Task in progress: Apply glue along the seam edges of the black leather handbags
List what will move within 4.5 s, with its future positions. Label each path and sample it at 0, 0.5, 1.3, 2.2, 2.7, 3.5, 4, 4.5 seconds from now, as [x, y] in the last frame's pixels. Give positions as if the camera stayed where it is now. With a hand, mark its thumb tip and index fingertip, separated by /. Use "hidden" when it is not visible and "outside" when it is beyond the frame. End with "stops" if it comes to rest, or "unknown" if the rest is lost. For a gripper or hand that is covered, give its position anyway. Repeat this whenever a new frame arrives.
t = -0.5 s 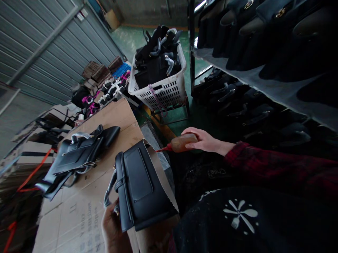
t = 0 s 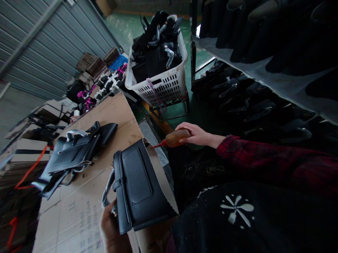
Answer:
glue bottle with red nozzle: [175, 138] [179, 143] [179, 144] [189, 165] [186, 152] [189, 166] [194, 176] [192, 170]
right hand: [179, 142]/[176, 132] [183, 146]/[180, 137] [183, 146]/[180, 138] [196, 167]/[189, 157] [191, 153]/[186, 144] [195, 165]/[188, 157] [202, 177]/[192, 168] [198, 171]/[191, 161]

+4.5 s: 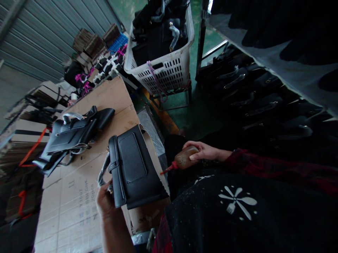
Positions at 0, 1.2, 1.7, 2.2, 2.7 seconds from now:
black leather handbag with gold clasp: [135, 168] [81, 162] [110, 167] [131, 171] [130, 170]
glue bottle with red nozzle: [185, 158] [186, 143] [183, 139] [181, 140] [187, 153]
left hand: [110, 182]/[109, 185] [86, 187]/[79, 182] unknown
right hand: [191, 159]/[185, 151] [192, 145]/[186, 136] [188, 140]/[183, 131] [185, 141]/[181, 133] [193, 153]/[186, 145]

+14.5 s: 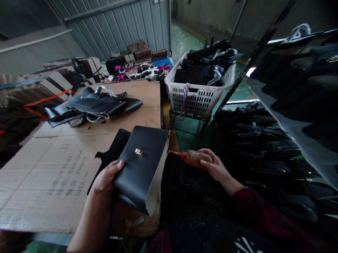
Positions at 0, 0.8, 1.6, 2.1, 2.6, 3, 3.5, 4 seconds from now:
black leather handbag with gold clasp: [140, 167] [142, 166] [142, 165] [142, 165] [142, 165] [141, 163] [148, 133] [144, 133]
glue bottle with red nozzle: [196, 160] [192, 176] [195, 174] [195, 186] [195, 184] [193, 195] [210, 165] [204, 158]
left hand: [126, 163]/[130, 163] [127, 163]/[129, 163] [128, 163]/[132, 162] [128, 162]/[131, 162] [127, 162]/[131, 162] [127, 161]/[129, 162] [132, 128]/[129, 126] [132, 150]/[128, 143]
right hand: [199, 161]/[199, 152] [196, 178]/[192, 168] [198, 177]/[196, 165] [198, 191]/[195, 178] [198, 188]/[195, 175] [198, 201]/[193, 186] [214, 167]/[212, 158] [209, 161]/[206, 152]

